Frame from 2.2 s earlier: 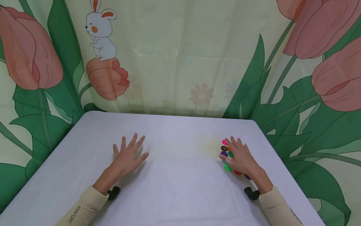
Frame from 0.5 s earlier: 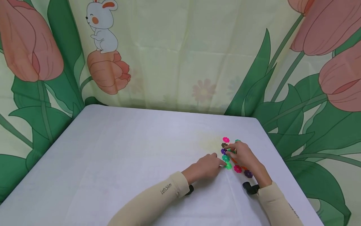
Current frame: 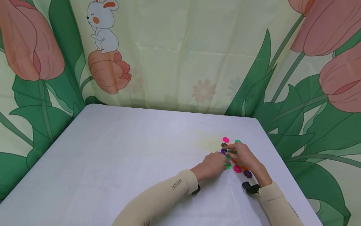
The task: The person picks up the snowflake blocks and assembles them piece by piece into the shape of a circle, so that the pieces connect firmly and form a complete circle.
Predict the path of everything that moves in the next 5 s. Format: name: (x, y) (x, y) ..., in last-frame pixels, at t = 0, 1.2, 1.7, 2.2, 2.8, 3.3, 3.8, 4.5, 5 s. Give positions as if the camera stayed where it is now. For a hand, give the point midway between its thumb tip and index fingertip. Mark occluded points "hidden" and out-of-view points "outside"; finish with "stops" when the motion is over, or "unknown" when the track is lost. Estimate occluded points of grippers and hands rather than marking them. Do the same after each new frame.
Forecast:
light green snowflake block: (228, 166) (218, 167) (211, 158) (182, 148) (174, 145) stops
purple snowflake block: (223, 151) (225, 152) (224, 152) (207, 151) (188, 148) (182, 147) stops
left hand: (231, 168) (221, 169) (213, 163) (183, 151) (175, 148) stops
right hand: (228, 154) (227, 153) (226, 152) (211, 152) (192, 149) (185, 148) stops

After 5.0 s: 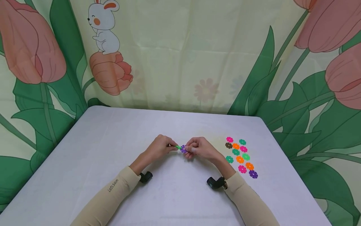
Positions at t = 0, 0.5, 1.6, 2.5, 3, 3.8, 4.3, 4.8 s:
right hand: (187, 150) (186, 149) (187, 149) (183, 150) (183, 149) (194, 144) (221, 137) (232, 144)

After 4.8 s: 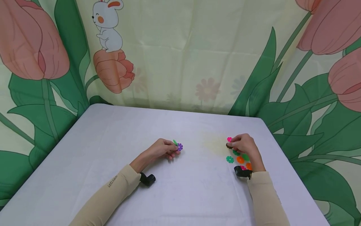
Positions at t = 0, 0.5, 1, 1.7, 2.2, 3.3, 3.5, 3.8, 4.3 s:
brown snowflake block: (229, 146) (229, 146) (228, 146) (217, 142) (201, 144) (186, 149) stops
right hand: (232, 144) (233, 147) (233, 147) (221, 142) (205, 145) (189, 150) stops

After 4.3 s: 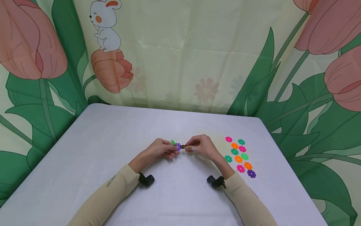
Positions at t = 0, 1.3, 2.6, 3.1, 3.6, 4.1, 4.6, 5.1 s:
teal green snowflake block: (228, 159) (228, 159) (228, 159) (228, 159) (227, 158) (227, 156) (218, 152) (204, 148)
right hand: (186, 149) (186, 149) (207, 141) (228, 153) (231, 160) (230, 157) (221, 152) (207, 148)

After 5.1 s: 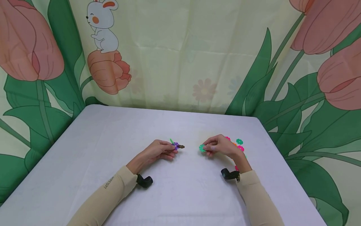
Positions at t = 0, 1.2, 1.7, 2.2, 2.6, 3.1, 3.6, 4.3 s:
teal green snowflake block: (202, 148) (188, 148) (187, 149) (187, 149) (186, 150) (185, 151) (183, 150) (181, 150)
right hand: (205, 149) (191, 148) (191, 149) (190, 149) (189, 151) (188, 152) (187, 151) (185, 151)

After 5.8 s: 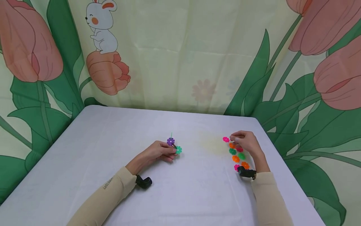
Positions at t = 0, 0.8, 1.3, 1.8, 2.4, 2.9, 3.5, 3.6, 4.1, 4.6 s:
teal green snowflake block: (238, 141) (238, 141) (238, 141) (221, 140) (203, 144) (193, 147) (186, 149) stops
right hand: (234, 137) (242, 142) (243, 140) (225, 140) (207, 144) (197, 148) (190, 151) (190, 151) stops

